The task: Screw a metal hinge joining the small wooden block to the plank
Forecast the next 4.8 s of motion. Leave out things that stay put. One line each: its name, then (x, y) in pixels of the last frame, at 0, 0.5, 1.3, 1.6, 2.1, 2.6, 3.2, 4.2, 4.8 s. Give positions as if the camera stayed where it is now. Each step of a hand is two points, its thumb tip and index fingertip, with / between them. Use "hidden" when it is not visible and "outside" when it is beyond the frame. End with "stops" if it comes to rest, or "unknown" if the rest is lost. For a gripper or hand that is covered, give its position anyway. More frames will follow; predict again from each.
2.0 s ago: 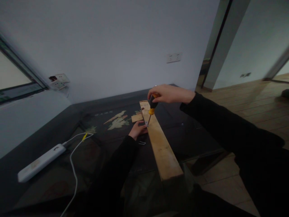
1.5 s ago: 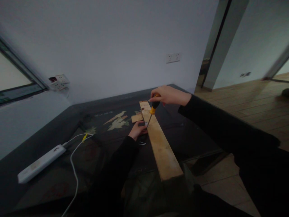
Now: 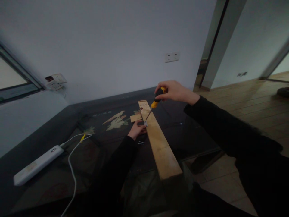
yellow and black screwdriver: (154, 104) (168, 107) (169, 113) (168, 115) stops
left hand: (148, 125)/(143, 122) (147, 124)/(143, 121) (143, 124)/(144, 122) (144, 122)/(144, 122) (145, 122)/(144, 124) (146, 122)/(144, 123) (142, 121)/(141, 120) (138, 117)/(134, 116) (136, 119)/(133, 115)
right hand: (155, 99)/(155, 94) (177, 107)/(178, 108) (173, 118)/(170, 115) (172, 120)/(169, 116) (171, 123)/(168, 118) (148, 124)/(147, 118) (143, 127)/(143, 122) stops

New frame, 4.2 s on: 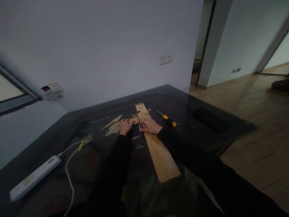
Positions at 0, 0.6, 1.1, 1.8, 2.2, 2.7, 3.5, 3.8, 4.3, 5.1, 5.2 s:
small wooden block: (133, 121) (131, 122) (133, 129) stops
silver screw: (140, 146) (140, 146) (140, 146) (140, 146) hidden hidden (140, 126) stops
left hand: (134, 121)/(131, 120) (133, 123)/(130, 119) (135, 128)/(136, 126) (134, 130)/(135, 126) (135, 130)/(134, 127) (134, 130)/(135, 126) (134, 129)/(135, 125) stops
right hand: (140, 131)/(140, 126) (140, 131)/(140, 126) (139, 131)/(139, 126) (138, 130)/(138, 125) (135, 145)/(133, 146) unknown

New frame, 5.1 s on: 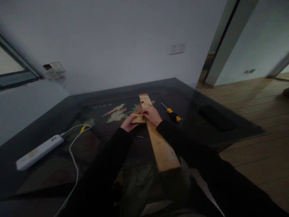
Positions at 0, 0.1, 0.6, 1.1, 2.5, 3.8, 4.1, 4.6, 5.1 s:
yellow and black screwdriver: (170, 111) (170, 111) (170, 111) (170, 110) (161, 99) (154, 101) (146, 99) (139, 99) (137, 101)
left hand: (138, 117)/(139, 112) (138, 117)/(139, 112) (138, 117)/(140, 113) (138, 118)/(139, 113) (138, 117)/(139, 113) (138, 117)/(139, 113) (138, 117)/(139, 113) (142, 121)/(139, 113) (142, 125)/(141, 115)
right hand: (143, 114)/(141, 115) (143, 114)/(141, 115) (143, 115)/(141, 115) (167, 114)/(169, 107) (170, 96)/(173, 94) (160, 96)/(161, 88) (148, 94)/(146, 86) (139, 94)/(134, 87) (136, 95)/(130, 88)

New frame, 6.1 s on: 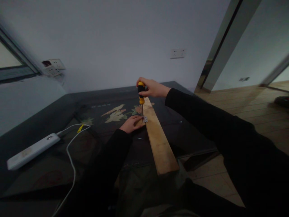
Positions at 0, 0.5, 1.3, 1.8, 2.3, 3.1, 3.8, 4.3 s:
yellow and black screwdriver: (142, 100) (144, 98) (142, 101) (140, 102) (138, 103) (134, 106) (136, 103) (137, 104)
right hand: (141, 94)/(138, 87) (144, 92)/(142, 85) (142, 96)/(138, 89) (139, 98)/(133, 92) (133, 97)/(128, 94) (126, 101)/(124, 97) (126, 95)/(123, 94) (124, 97)/(125, 91)

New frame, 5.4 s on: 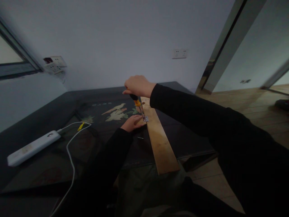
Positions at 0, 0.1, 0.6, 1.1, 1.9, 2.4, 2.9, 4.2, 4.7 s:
right hand: (125, 95)/(127, 91) (125, 96)/(126, 92) (124, 92)/(125, 89) (129, 99)/(126, 96) (120, 98)/(122, 96) (119, 100)/(119, 97) (120, 100)/(119, 98) (122, 97)/(124, 96) (123, 98)/(124, 96)

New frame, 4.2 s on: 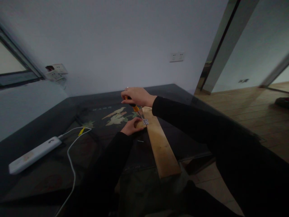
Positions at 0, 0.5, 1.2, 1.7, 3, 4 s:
yellow and black screwdriver: (136, 108) (136, 109) (136, 108) (136, 108) (138, 99) (166, 109)
left hand: (143, 129)/(142, 121) (143, 129)/(142, 121) (143, 129)/(142, 122) (143, 129)/(143, 121) (144, 129)/(144, 121) (140, 142)/(138, 138)
right hand: (122, 102)/(123, 100) (122, 102)/(123, 100) (127, 100)/(122, 98) (126, 103)/(122, 97) (134, 92)/(132, 79) (173, 104)/(176, 106)

